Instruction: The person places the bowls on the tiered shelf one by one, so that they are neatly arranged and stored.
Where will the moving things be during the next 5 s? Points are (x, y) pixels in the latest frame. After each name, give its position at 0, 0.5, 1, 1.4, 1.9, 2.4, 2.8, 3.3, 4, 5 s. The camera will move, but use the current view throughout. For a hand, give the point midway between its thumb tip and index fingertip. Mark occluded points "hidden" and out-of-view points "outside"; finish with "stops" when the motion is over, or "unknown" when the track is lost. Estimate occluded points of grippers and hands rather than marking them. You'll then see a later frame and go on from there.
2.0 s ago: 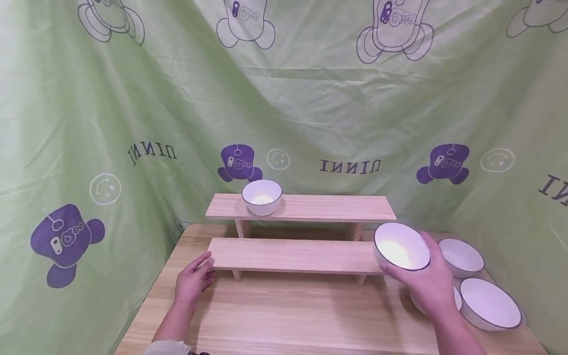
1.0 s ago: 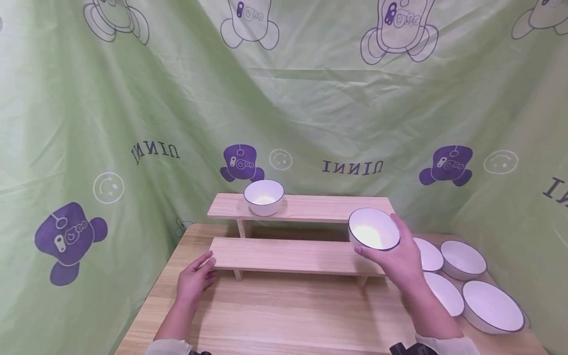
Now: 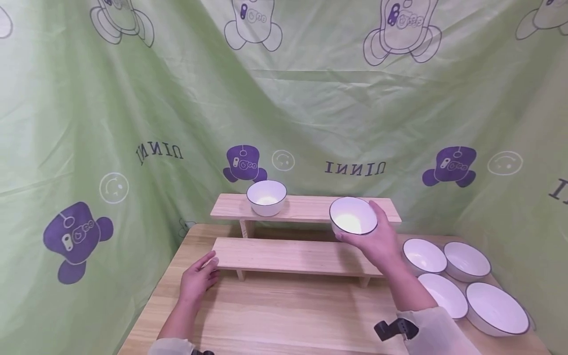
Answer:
white bowl with dark rim: (352, 218) (344, 215) (334, 211) (328, 206) (318, 203) (311, 198) stops
right hand: (358, 217) (348, 215) (339, 211) (332, 207) (322, 203) (315, 197) (316, 195) (316, 196) (321, 197) (332, 203)

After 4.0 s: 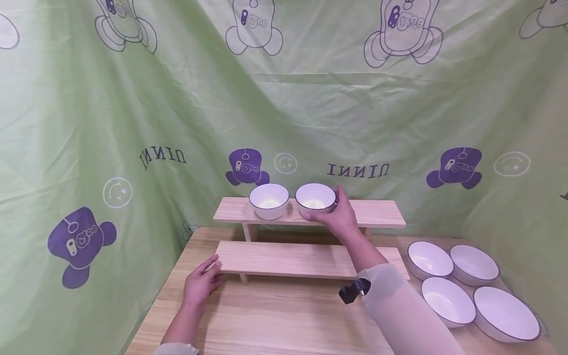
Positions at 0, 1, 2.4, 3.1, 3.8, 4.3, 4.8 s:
right hand: (323, 199) (335, 205) (369, 228) (388, 250) (414, 273) (428, 286) (441, 296)

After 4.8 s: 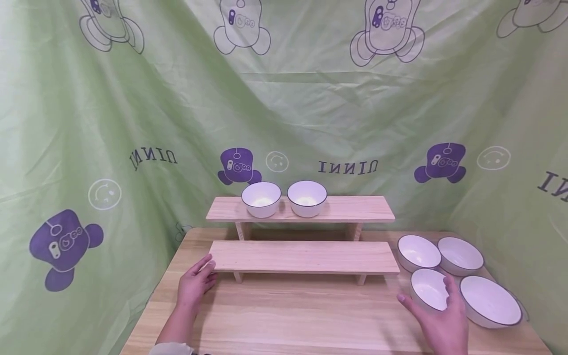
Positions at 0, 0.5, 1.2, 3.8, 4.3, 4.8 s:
white bowl with dark rim: (435, 292) (435, 292) (435, 293) (430, 289) (432, 285) (434, 280)
right hand: (429, 287) (437, 292) (442, 298) (434, 290) (433, 287) (444, 282)

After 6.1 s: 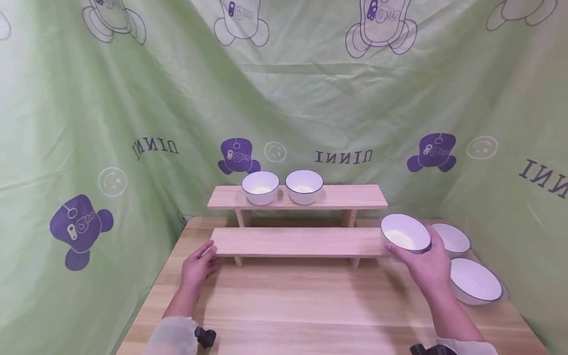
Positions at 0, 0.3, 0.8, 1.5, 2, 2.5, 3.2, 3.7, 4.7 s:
white bowl with dark rim: (405, 235) (398, 226) (390, 210) (380, 200) (371, 195) (360, 190) (353, 187) stops
right hand: (412, 235) (406, 226) (398, 210) (387, 199) (377, 195) (366, 191) (360, 187) (357, 185) (363, 185)

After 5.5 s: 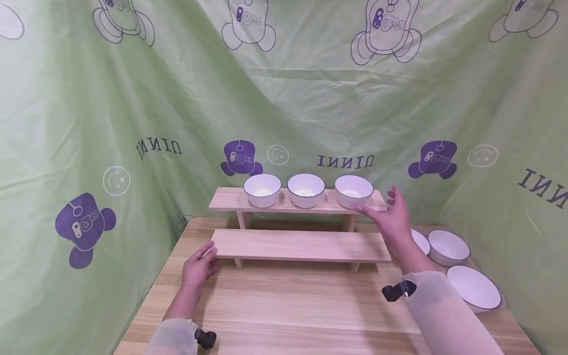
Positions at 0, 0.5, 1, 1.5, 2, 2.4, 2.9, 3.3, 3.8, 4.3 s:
right hand: (380, 195) (391, 199) (400, 206) (409, 216) (416, 227) (422, 236) (436, 245) (442, 252) (451, 261) (462, 268)

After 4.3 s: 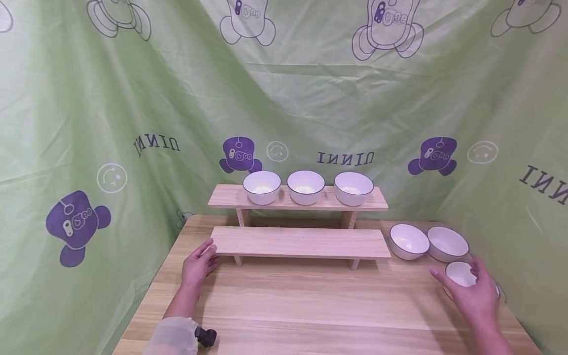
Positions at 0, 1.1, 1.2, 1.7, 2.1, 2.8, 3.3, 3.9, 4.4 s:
white bowl with dark rim: (471, 283) (471, 283) (471, 283) (472, 283) (472, 283) (471, 283) (473, 283) (470, 279) (456, 273)
right hand: (462, 265) (481, 279) (481, 281) (481, 285) (474, 284) (476, 285) (480, 286) (475, 281) (464, 275)

